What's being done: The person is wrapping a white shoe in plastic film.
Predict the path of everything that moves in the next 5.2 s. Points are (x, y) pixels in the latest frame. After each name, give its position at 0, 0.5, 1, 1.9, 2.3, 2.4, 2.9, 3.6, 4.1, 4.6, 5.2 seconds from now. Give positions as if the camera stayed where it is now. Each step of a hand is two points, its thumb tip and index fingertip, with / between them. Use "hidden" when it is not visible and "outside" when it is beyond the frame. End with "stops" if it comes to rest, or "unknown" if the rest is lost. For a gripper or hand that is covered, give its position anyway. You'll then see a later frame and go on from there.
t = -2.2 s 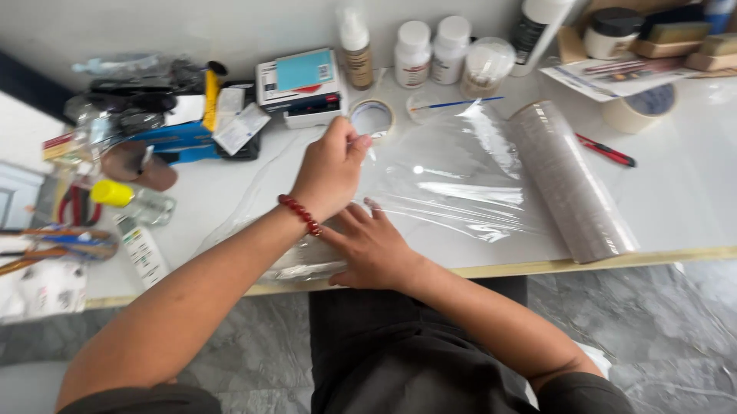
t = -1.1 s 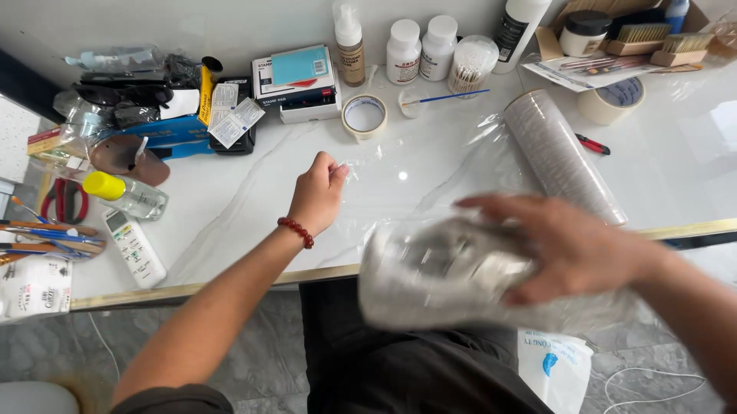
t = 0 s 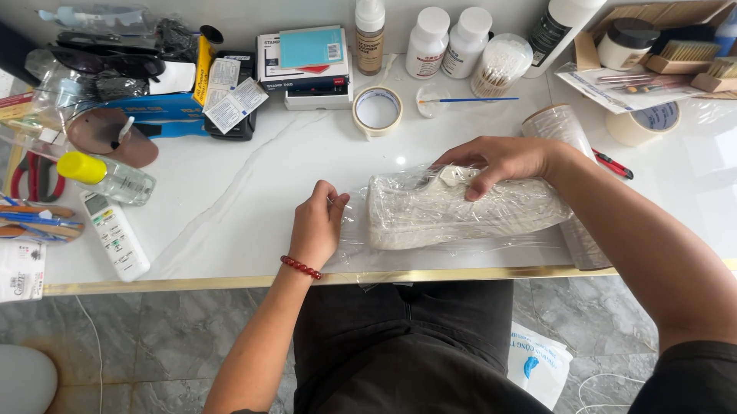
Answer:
white shoe: (466, 207) (467, 208) (449, 197) (439, 203) (436, 203) (439, 203) (440, 205) (449, 200) (454, 202) (446, 202) (451, 218)
left hand: (346, 196)/(334, 203) (348, 196)/(338, 206) (350, 192)/(347, 205) (358, 227)/(344, 224) (360, 227)/(359, 218) (363, 226)/(361, 219) (340, 261)/(335, 246) (384, 254)/(380, 245) (384, 239)/(376, 236) (348, 204)/(346, 204) (359, 219)/(363, 213)
right hand: (473, 201)/(434, 165) (474, 203)/(439, 171) (453, 198)/(413, 172) (432, 241)/(421, 187) (430, 239)/(418, 185) (430, 240)/(416, 184) (422, 242)/(409, 185) (424, 239)/(409, 180) (400, 267)/(415, 188) (399, 260)/(418, 195) (404, 279)/(423, 222)

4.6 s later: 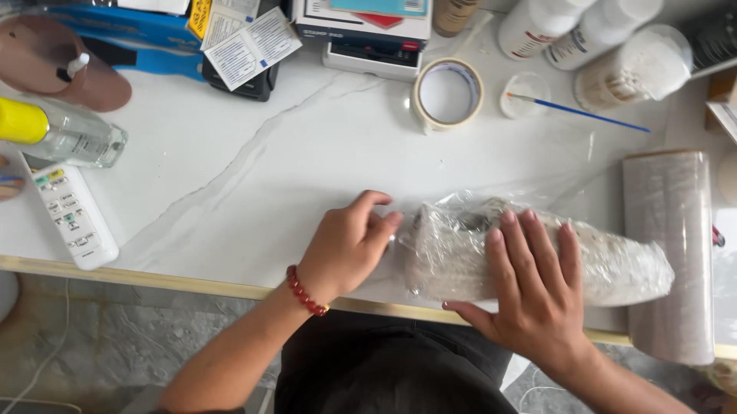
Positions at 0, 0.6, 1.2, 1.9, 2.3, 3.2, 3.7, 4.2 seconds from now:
white shoe: (532, 255) (525, 267) (526, 266) (527, 270) stops
left hand: (393, 213)/(386, 202) (400, 227)/(406, 216) (426, 219)/(408, 231) (408, 228)/(405, 240) (397, 220)/(395, 225) (466, 207)/(459, 210) (469, 205)/(462, 211) (452, 202)/(443, 231)
right hand: (444, 306)/(493, 233) (443, 326)/(487, 265) (440, 320)/(480, 260) (439, 321)/(480, 262) (438, 327)/(477, 270) stops

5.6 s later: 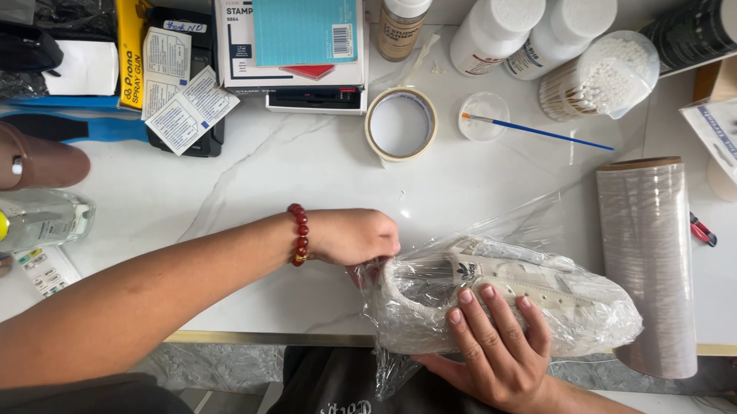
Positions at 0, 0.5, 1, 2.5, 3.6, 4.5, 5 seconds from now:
white shoe: (504, 301) (507, 298) (508, 283) (451, 271) (486, 330) (530, 272) (536, 257)
roll of clear plastic film: (648, 267) (648, 267) (670, 252) (558, 285) (520, 291) (460, 378) (386, 337)
left hand: (396, 246)/(388, 259) (383, 336)/(371, 249) (428, 318)/(411, 258) (422, 313)/(391, 278) (578, 353)/(484, 257) outside/(459, 278) (371, 367)/(384, 260)
right hand: (416, 353)/(453, 309) (432, 354)/(469, 282) (654, 316)/outside (586, 387)/(625, 281) outside/(608, 378) (656, 308)/(607, 258) (663, 310)/(641, 245)

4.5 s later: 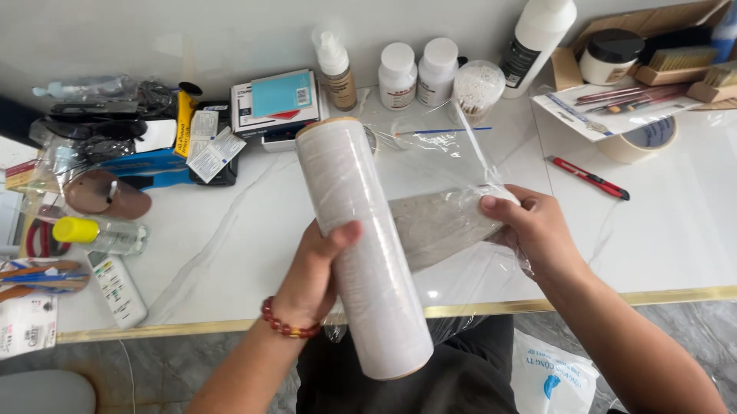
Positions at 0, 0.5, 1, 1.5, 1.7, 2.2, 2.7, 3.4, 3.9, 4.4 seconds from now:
white shoe: (438, 224) (438, 212) (415, 221) (429, 217) (433, 214) (436, 220) (363, 237) (321, 261) (337, 263) (289, 264)
roll of clear plastic film: (363, 247) (323, 250) (287, 244) (268, 239) (246, 247) (253, 263) (323, 261) (319, 250) (332, 252) (443, 222)
left hand: (358, 233)/(365, 205) (305, 240)/(331, 221) (277, 230)/(301, 210) (280, 230)/(280, 204) (270, 236)/(256, 209) (249, 242)/(261, 212) (290, 232)/(322, 213) (220, 286)/(248, 242) (205, 285)/(237, 226) (132, 287)/(175, 228)
right hand: (487, 199)/(476, 197) (492, 200)/(491, 183) (459, 222)/(495, 169) (466, 214)/(522, 162) (477, 214)/(532, 153) (511, 202)/(512, 159) (443, 205)/(417, 187) (436, 275)/(415, 241) (390, 270)/(380, 254) (485, 230)/(428, 209)

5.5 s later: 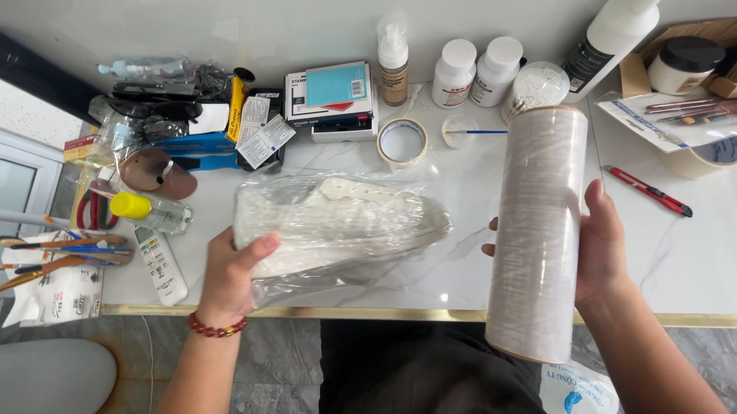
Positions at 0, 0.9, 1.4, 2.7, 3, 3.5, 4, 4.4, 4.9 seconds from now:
white shoe: (340, 224) (382, 229) (387, 231) (401, 235) (395, 237) (406, 241) (433, 234) (446, 229) (451, 236)
roll of clear plastic film: (538, 233) (434, 234) (395, 247) (316, 271) (275, 276) (270, 255) (288, 250) (289, 250) (282, 247)
left hand: (271, 241)/(279, 220) (351, 238)/(335, 233) (410, 248)/(383, 217) (284, 274)/(318, 230) (272, 281)/(267, 240) (291, 256)/(237, 210) (313, 251)/(261, 206) (299, 249)/(254, 209) (301, 248)/(255, 203)
right hand: (594, 188)/(518, 186) (423, 218)/(447, 198) (405, 233)/(423, 197) (471, 217)/(473, 197) (475, 222)/(488, 185) (486, 231)/(480, 213) (524, 217)/(510, 202) (541, 215)/(529, 201) (628, 201)/(631, 178)

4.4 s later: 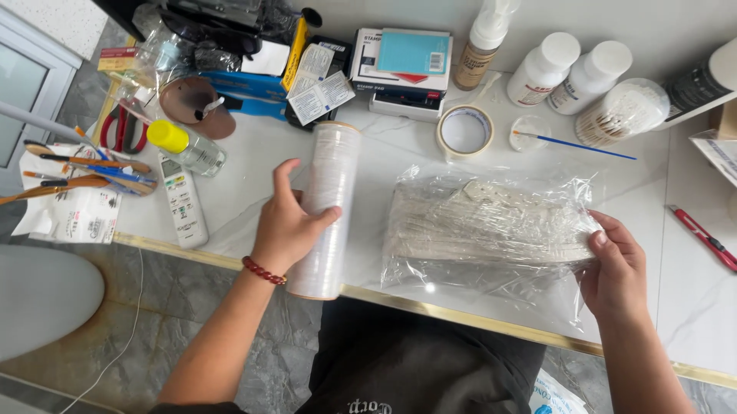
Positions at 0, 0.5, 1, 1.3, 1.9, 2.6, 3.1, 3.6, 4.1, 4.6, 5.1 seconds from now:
roll of clear plastic film: (324, 210) (318, 205) (312, 207) (299, 203) (305, 208) (289, 187) (284, 191) (282, 193) (281, 192) (284, 190) (282, 184)
red utility knife: (705, 238) (705, 238) (690, 217) (356, 256) (328, 259) (324, 258) (312, 260) (318, 237) (349, 184) (372, 144) (370, 98)
left hand: (337, 212)/(295, 158) (338, 211)/(298, 152) (330, 212)/(298, 154) (325, 216)/(307, 163) (317, 255)/(309, 187) (305, 229)/(309, 204) (301, 231)/(311, 214) (299, 232)/(310, 213) (299, 231)/(309, 209) (298, 229)/(308, 205) (294, 224)/(305, 201)
right hand: (599, 233)/(588, 215) (703, 240)/(710, 216) (684, 230)/(689, 231) (391, 252)/(371, 244) (351, 252)/(336, 251) (346, 255)/(335, 249) (344, 253)/(325, 251) (351, 232)/(328, 230) (379, 174)/(357, 175) (399, 131)/(384, 133) (386, 98)/(382, 93)

